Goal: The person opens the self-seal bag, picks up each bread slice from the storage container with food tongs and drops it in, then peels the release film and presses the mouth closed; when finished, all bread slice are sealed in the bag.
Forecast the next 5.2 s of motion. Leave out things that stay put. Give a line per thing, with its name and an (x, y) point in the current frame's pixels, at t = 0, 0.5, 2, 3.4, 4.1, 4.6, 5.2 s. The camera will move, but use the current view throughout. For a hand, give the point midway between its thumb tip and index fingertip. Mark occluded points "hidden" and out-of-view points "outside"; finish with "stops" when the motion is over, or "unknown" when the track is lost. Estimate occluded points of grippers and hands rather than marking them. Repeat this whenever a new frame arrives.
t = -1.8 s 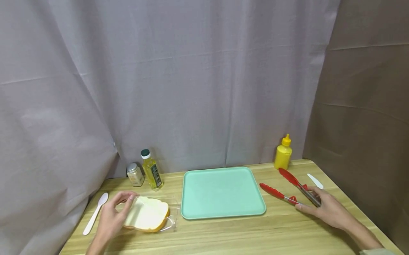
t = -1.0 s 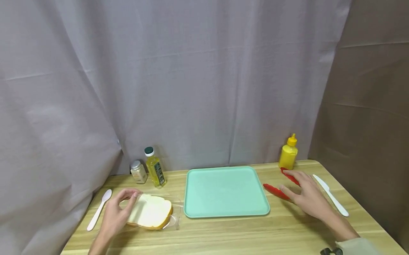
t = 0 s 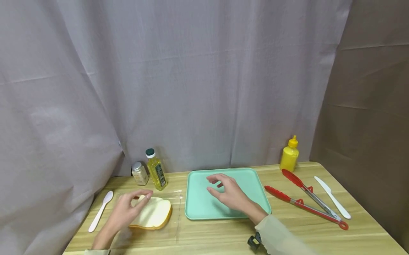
left hand: (160, 193) (183, 191) (184, 191) (185, 191) (186, 192) (186, 191) (182, 189)
right hand: (214, 183) (192, 187) (187, 191) (187, 189) (186, 191) (188, 189) (194, 185)

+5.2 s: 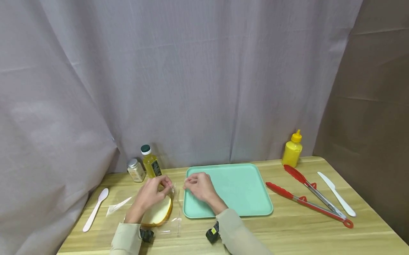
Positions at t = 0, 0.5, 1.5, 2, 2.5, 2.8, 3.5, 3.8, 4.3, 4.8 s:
right hand: (193, 183) (186, 184) (185, 185) (186, 186) (189, 184) (186, 186) (191, 187) (188, 184) stops

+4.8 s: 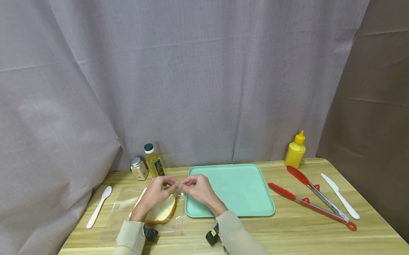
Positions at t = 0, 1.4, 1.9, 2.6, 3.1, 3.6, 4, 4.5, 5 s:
thin clear release film strip: hidden (182, 211) (182, 219) (201, 237) (224, 254) (248, 233) (245, 237) stops
left hand: (187, 185) (183, 182) (183, 182) (183, 181) (184, 181) (183, 179) (182, 177) (180, 183) (179, 183)
right hand: (187, 185) (188, 192) (199, 212) (234, 234) (259, 243) (283, 223) (248, 218) (185, 241) (181, 228)

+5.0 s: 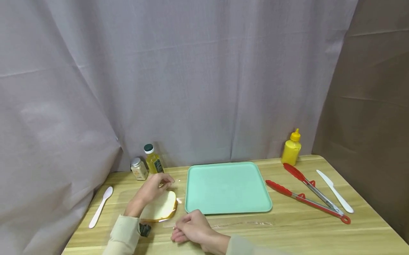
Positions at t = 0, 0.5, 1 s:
clear self-seal bag with bread slices: (150, 208) (151, 206) (182, 196)
left hand: (179, 182) (167, 171) (172, 163)
right hand: (182, 225) (189, 215) (221, 182)

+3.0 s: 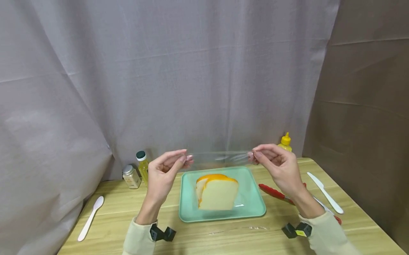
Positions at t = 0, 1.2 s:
clear self-seal bag with bread slices: (219, 186) (223, 196)
left hand: (193, 155) (195, 167)

